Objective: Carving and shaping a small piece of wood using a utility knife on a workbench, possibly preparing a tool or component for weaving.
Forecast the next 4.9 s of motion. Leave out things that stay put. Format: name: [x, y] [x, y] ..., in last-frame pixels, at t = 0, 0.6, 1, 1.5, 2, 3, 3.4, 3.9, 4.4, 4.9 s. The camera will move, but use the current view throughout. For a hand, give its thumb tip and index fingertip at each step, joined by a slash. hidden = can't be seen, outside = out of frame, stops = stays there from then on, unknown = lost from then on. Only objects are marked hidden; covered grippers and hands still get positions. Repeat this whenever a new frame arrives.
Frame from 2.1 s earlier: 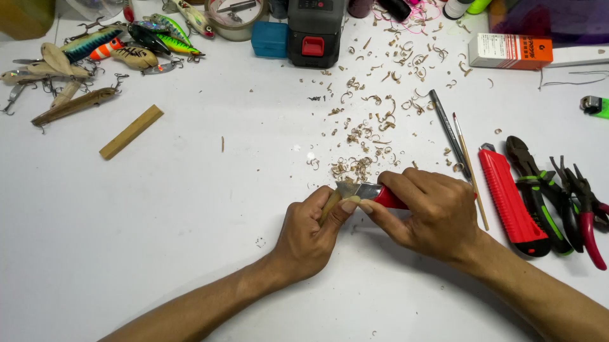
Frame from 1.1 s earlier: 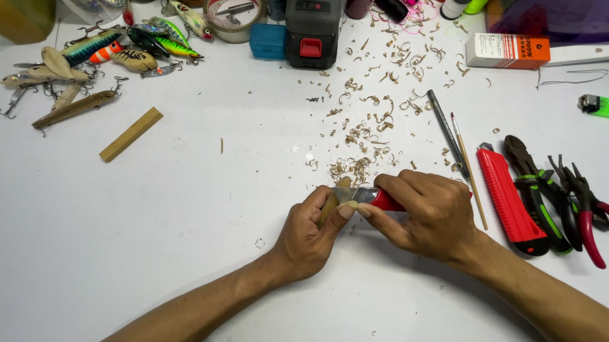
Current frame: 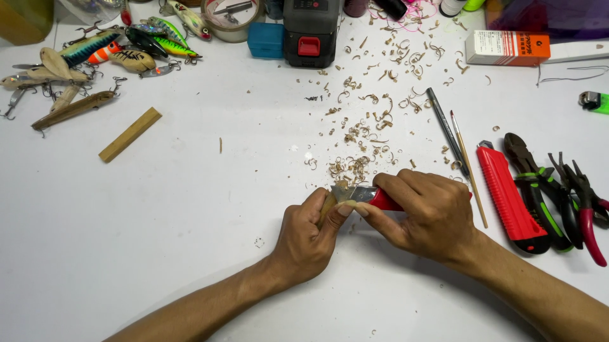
red utility knife with exposed blade: [386, 199] [391, 197] [386, 202] [385, 203] [386, 202] [379, 203] [376, 203] stops
left hand: [344, 204]/[324, 225] [351, 204]/[323, 225] [352, 210]/[325, 222] [350, 211]/[348, 212] [350, 209]/[334, 222] [342, 209]/[352, 190] [338, 208]/[345, 191] [335, 206]/[340, 202] [334, 206]/[337, 211] [336, 199]/[341, 212]
right hand: [355, 204]/[380, 191] [364, 201]/[384, 187] [361, 208]/[380, 192] [356, 209]/[377, 191] [357, 207]/[381, 191] [352, 208]/[371, 187] [350, 206]/[369, 191] [347, 207]/[365, 190] stops

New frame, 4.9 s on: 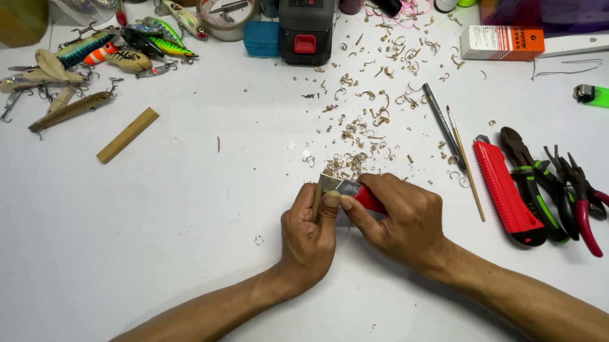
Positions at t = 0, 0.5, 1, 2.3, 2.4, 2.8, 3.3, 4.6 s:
tapered wooden lure blank: [317, 203] [326, 204] [329, 205] [327, 209] [332, 208] [329, 207] [329, 208] [330, 201]
red utility knife with exposed blade: [370, 199] [384, 193] [385, 196] [391, 187] [395, 186] [386, 200] [386, 201] [391, 178]
left hand: [334, 195]/[339, 208] [356, 205]/[339, 211] [350, 205]/[346, 216] [352, 200]/[357, 212] [358, 201]/[331, 226] [366, 214]/[335, 225] [366, 215]/[337, 223] [343, 198]/[346, 207]
right hand: [345, 198]/[361, 187] [359, 195]/[370, 180] [360, 201]/[377, 186] [362, 187]/[387, 186] [368, 184]/[389, 180] [359, 207]/[377, 189] [359, 208]/[377, 190] [360, 184]/[382, 164]

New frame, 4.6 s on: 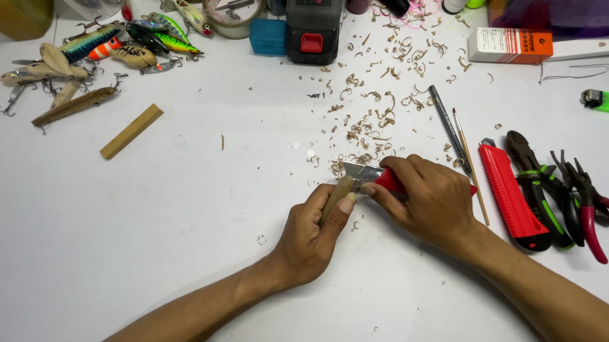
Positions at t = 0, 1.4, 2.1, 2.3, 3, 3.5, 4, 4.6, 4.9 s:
tapered wooden lure blank: [334, 203] [311, 179] [312, 177] [316, 178] [313, 189] [316, 200] stops
red utility knife with exposed blade: [396, 181] [394, 177] [406, 189] [399, 199] [369, 206] [366, 208] stops
left hand: [348, 201]/[350, 209] [332, 178]/[318, 171] [330, 171]/[323, 186] [332, 174]/[317, 189] [328, 196]/[328, 200] [345, 217]/[335, 206] [340, 207]/[336, 203] [337, 203]/[327, 209] [341, 211]/[325, 209]
right hand: [364, 186]/[387, 167] [365, 184]/[382, 160] [376, 191]/[398, 171] [375, 200]/[390, 184] [346, 206]/[359, 185] [339, 210]/[359, 188] [337, 205]/[357, 187] [337, 199]/[356, 186] [341, 203]/[357, 187]

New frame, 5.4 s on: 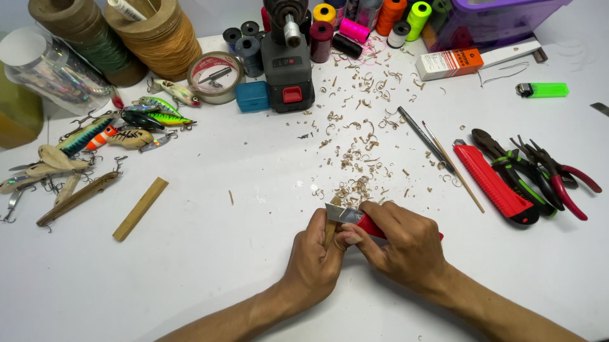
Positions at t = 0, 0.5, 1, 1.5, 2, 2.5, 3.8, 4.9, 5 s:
red utility knife with exposed blade: [374, 224] [375, 223] [386, 213] [397, 210] [381, 227] [380, 229] [381, 232] [385, 233] [389, 229]
left hand: [353, 229]/[341, 236] [350, 226]/[335, 240] [362, 232]/[341, 236] [342, 223]/[339, 225] [346, 232]/[348, 215] [350, 235]/[350, 232] [347, 235]/[335, 249] [351, 233]/[330, 252] [348, 228]/[326, 253]
right hand: [351, 225]/[363, 209] [351, 220]/[363, 208] [363, 211]/[374, 202] [375, 209]/[383, 197] [358, 233]/[366, 211] [355, 235]/[366, 215] [351, 237]/[371, 221] [355, 235]/[372, 221] [364, 229]/[376, 215]

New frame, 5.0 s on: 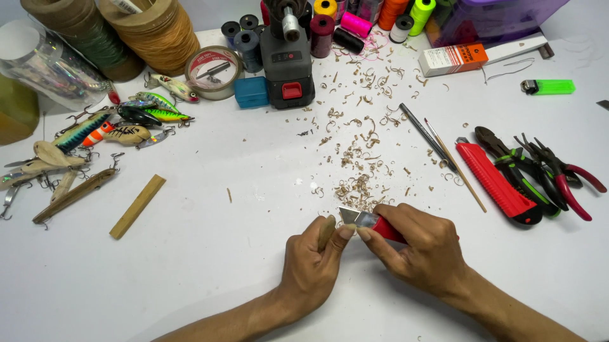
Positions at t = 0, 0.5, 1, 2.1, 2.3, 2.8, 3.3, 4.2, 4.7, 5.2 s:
red utility knife with exposed blade: [389, 229] [382, 228] [382, 229] [396, 220] [390, 229] [386, 232] [393, 218] [396, 218] stops
left hand: [348, 228]/[325, 253] [364, 243]/[345, 242] [367, 245]/[349, 249] [371, 252]/[325, 250] [373, 255]/[328, 253] [372, 254]/[336, 257] [359, 234]/[322, 247] [341, 222]/[353, 227] [313, 222]/[337, 242] [320, 207]/[338, 228]
right hand: [363, 229]/[376, 214] [356, 238]/[370, 215] [357, 239]/[369, 216] [373, 229]/[381, 208] [364, 240]/[373, 221] [364, 240]/[370, 222] [372, 223]/[377, 206] [374, 221]/[379, 205] [381, 223]/[379, 214] [380, 220]/[382, 206]

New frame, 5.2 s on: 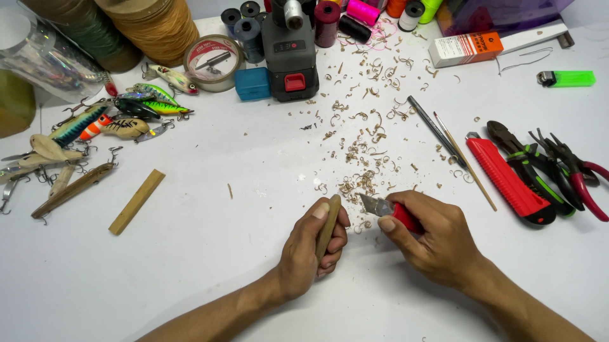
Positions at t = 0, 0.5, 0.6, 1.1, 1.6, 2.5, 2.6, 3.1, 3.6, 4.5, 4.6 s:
tapered wooden lure blank: [327, 230] [324, 226] [324, 226] [322, 216] [324, 217] stops
red utility knife with exposed blade: [405, 217] [407, 213] [406, 212] [397, 218] [385, 229] [383, 226] [382, 226] [381, 225] [381, 225] [387, 217] [383, 222]
left hand: [323, 206]/[342, 228] [320, 199]/[346, 221] [316, 202]/[347, 224] [324, 203]/[352, 189] [333, 225]/[346, 207] [362, 237]/[353, 215] [362, 235]/[353, 215] [362, 232]/[351, 221] [360, 227]/[348, 228] [373, 246]/[351, 211] [376, 255]/[354, 210]
right hand: [386, 221]/[388, 205] [384, 220]/[392, 201] [383, 219]/[394, 201] [375, 227]/[383, 206] [358, 238]/[369, 218] [357, 235]/[371, 212] [354, 237]/[370, 212] [353, 233]/[370, 212] [356, 228]/[371, 211] [366, 220]/[374, 203] [359, 229]/[370, 210]

